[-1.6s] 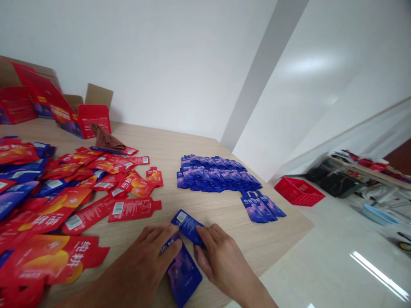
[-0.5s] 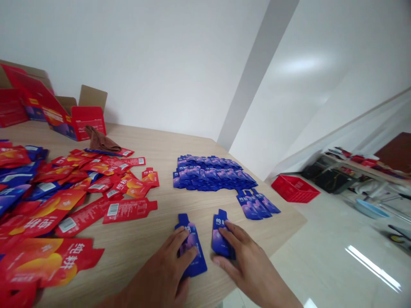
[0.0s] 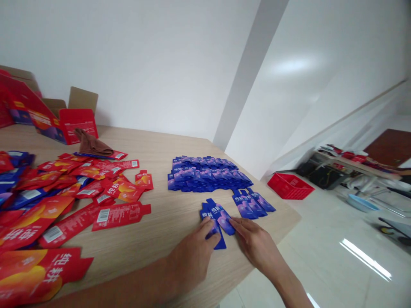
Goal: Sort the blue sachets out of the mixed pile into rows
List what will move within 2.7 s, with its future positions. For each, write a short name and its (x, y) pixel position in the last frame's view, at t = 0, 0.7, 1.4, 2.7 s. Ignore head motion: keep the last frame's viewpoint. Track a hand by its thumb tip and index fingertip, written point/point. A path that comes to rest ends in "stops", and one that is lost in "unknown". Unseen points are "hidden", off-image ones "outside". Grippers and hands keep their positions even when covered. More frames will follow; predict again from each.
blue sachet: (223, 218) (237, 205) (234, 203) (234, 203)
blue sachet: (213, 228) (223, 211) (223, 208) (226, 208)
left hand: (210, 253)/(219, 235) (220, 226)/(230, 218) (231, 233)/(236, 221) (240, 239)/(240, 220)
right hand: (239, 229)/(226, 221) (246, 218)/(239, 212) (263, 213)/(270, 206) (275, 197)/(280, 199)

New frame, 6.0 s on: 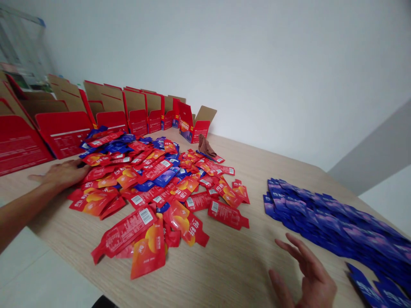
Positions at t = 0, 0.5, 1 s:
right hand: (270, 261)/(290, 240) (263, 264)/(280, 238) (267, 266)/(279, 241)

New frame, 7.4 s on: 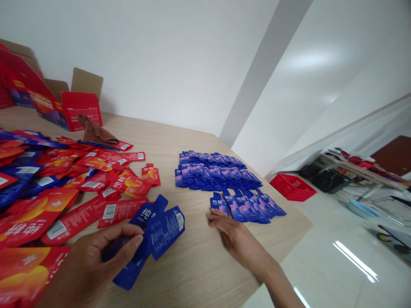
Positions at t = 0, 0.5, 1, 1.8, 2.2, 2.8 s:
blue sachet: (166, 231) (167, 232) (174, 229) (188, 241) (193, 224) (209, 205)
blue sachet: (140, 241) (141, 242) (144, 251) (161, 236) (172, 222) (191, 213)
left hand: (144, 235)/(140, 244) (145, 236)/(142, 244) (145, 237)/(146, 243) (150, 269)/(171, 233) (163, 246)/(176, 214) (189, 233)/(194, 208)
right hand: (225, 229)/(206, 228) (229, 222)/(217, 230) (185, 246)/(174, 236) (195, 268)/(189, 243) (195, 243)/(191, 229) (219, 220)/(210, 209)

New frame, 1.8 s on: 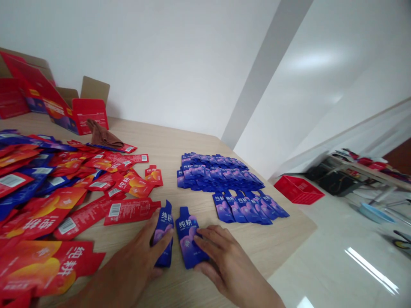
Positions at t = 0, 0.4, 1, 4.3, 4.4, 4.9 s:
blue sachet: (189, 240) (194, 223) (210, 205) (209, 209) stops
blue sachet: (164, 235) (174, 222) (193, 213) (192, 210) stops
blue sachet: hidden hidden hidden outside (54, 169) (179, 245)
left hand: (153, 267)/(173, 233) (165, 244)/(178, 214) (191, 232)/(195, 209) outside (51, 172)/(68, 161) (168, 230)/(163, 208)
right hand: (196, 266)/(191, 242) (196, 242)/(192, 228) (220, 220)/(211, 209) unknown

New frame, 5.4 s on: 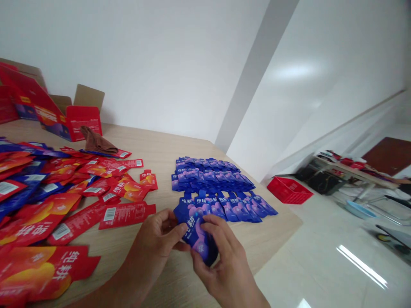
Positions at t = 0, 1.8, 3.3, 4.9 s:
blue sachet: hidden (39, 173) (243, 202) hidden
left hand: (192, 225)/(186, 223) (24, 174)/(11, 188) (91, 195)/(94, 191) unknown

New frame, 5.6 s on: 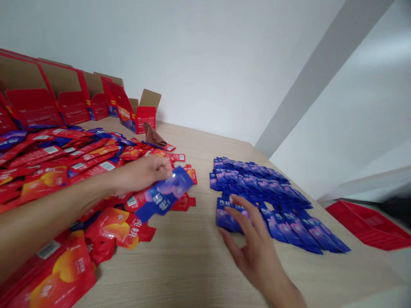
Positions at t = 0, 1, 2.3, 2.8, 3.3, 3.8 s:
blue sachet: (166, 193) (292, 219) hidden hidden hidden hidden
left hand: (173, 174)/(165, 180) (199, 212)/(199, 208) (38, 181)/(39, 192) (36, 290)/(70, 254) unknown
right hand: (226, 227)/(224, 213) (284, 220)/(301, 223) (248, 214)/(251, 206) (104, 231)/(104, 231) (93, 218)/(102, 221) (96, 208)/(105, 210)

